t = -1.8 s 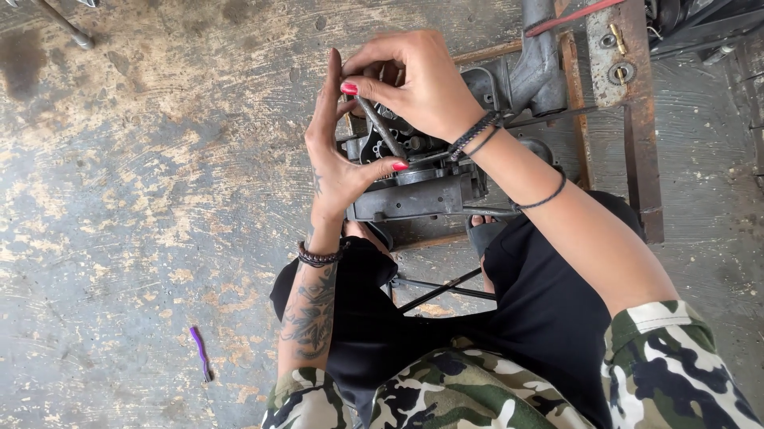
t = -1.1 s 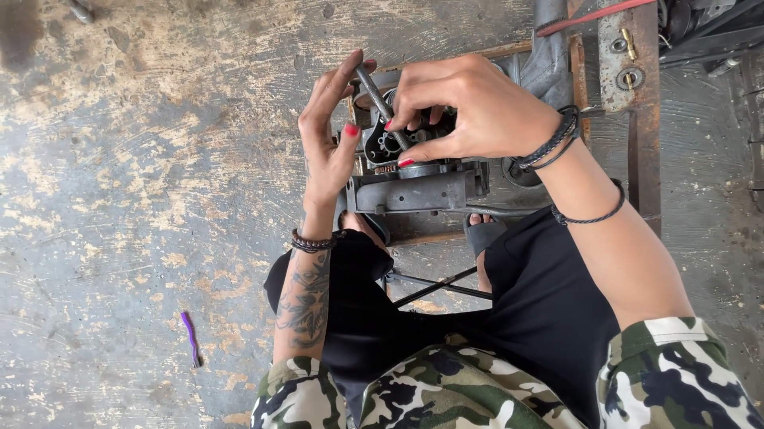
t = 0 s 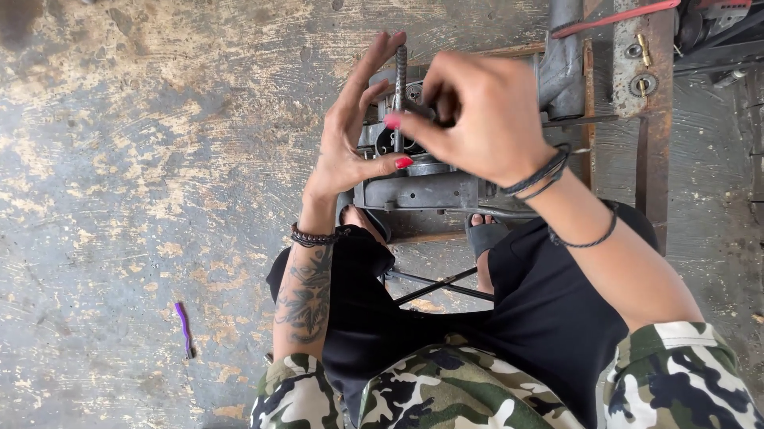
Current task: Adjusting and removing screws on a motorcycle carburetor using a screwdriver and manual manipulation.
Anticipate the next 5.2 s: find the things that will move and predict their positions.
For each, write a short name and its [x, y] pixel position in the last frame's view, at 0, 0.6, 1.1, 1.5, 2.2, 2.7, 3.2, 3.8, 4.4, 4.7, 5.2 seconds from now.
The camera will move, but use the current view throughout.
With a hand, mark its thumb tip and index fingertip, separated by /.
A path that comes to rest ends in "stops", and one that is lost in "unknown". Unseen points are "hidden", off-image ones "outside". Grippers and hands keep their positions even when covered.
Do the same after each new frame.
metal T-handle socket wrench: [400, 101] [400, 96] [413, 98] [402, 91] [409, 81] [408, 100] [403, 97] [399, 118] [398, 109] [410, 89] [404, 111]
left hand: [404, 159]/[378, 40] [383, 82]/[410, 49] [366, 131]/[379, 101] [391, 139]/[391, 132] [394, 106]/[388, 62] [403, 129]/[388, 76] [400, 151]/[404, 65] [428, 114]/[418, 107] [434, 110]/[421, 108] [438, 110]/[426, 108] [433, 109]/[420, 100]
right hand: [389, 117]/[430, 105] [391, 123]/[425, 112] [423, 96]/[423, 85] [409, 71]/[409, 43] [425, 92]/[419, 79] [414, 70]/[389, 20] [379, 128]/[408, 36] [430, 100]/[405, 99] [423, 108]/[394, 104] [394, 118]/[377, 60] [408, 111]/[401, 84]

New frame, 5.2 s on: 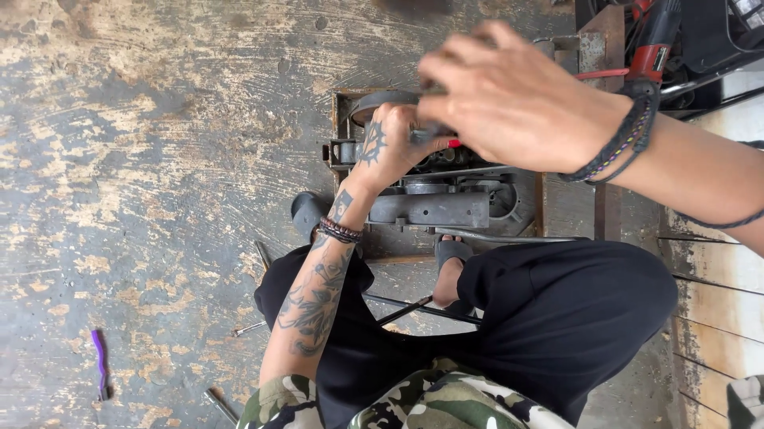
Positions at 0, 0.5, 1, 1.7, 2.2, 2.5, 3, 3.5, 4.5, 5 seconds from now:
metal T-handle socket wrench: [430, 132] [423, 159] hidden hidden [360, 53] [367, 153] [375, 153] [384, 154] [421, 129] [409, 152]
left hand: [450, 134]/[436, 125] [409, 130]/[407, 141] [423, 132]/[408, 147] [367, 163]/[354, 168] [357, 174]/[345, 173] [351, 177]/[340, 172] [347, 178]/[337, 167] [376, 159]/[368, 137] [416, 136]/[394, 141] [379, 142]/[380, 139]
right hand: [446, 132]/[441, 106] [420, 114]/[462, 88] [428, 136]/[409, 116] [428, 140]/[423, 134] [421, 102]/[431, 86] [416, 123]/[425, 118] [423, 124]/[431, 107] [422, 134]/[415, 121] [465, 154]/[434, 68] [436, 123]/[442, 121]

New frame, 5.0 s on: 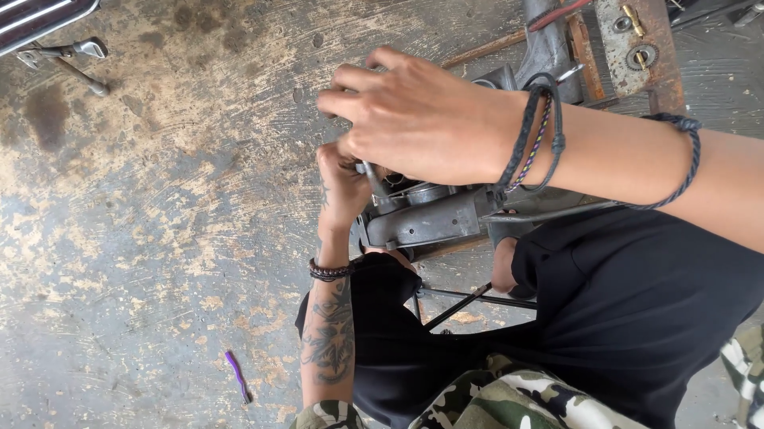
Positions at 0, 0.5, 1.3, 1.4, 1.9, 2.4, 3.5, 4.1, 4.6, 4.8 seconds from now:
metal T-handle socket wrench: [372, 176] [369, 181] [365, 189] [368, 93] hidden hidden [351, 135] [355, 134] [346, 129] [354, 127]
left hand: [357, 165]/[355, 164] [352, 169]/[355, 166] [374, 173]/[364, 185] [367, 183]/[359, 193] [359, 198]/[352, 206] [368, 196]/[363, 201] [372, 194]/[369, 194] [374, 193]/[373, 191] [376, 193]/[376, 189] [380, 188]/[381, 182]
right hand: [366, 154]/[373, 149] [358, 170]/[375, 151] [332, 145]/[356, 100] [348, 139]/[368, 117] [366, 158]/[347, 146] [375, 128]/[398, 135] [369, 177]/[401, 139] [364, 158]/[364, 147] [357, 181]/[371, 125] [389, 158]/[375, 138]

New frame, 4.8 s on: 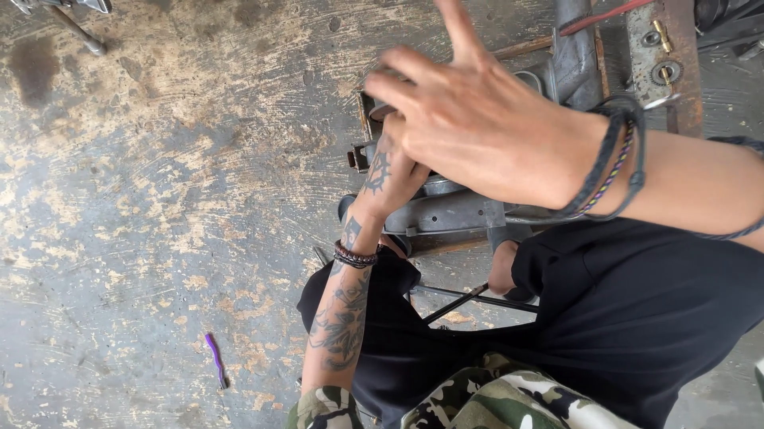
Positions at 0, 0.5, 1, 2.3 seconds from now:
metal T-handle socket wrench: [382, 112] [408, 174] hidden [420, 83]
left hand: [395, 179]/[396, 173] [432, 151]/[436, 142] [417, 163]/[442, 128] [434, 149]/[442, 132]
right hand: [425, 145]/[414, 122] [409, 143]/[400, 139] [406, 164]/[418, 155] [376, 170]/[434, 135]

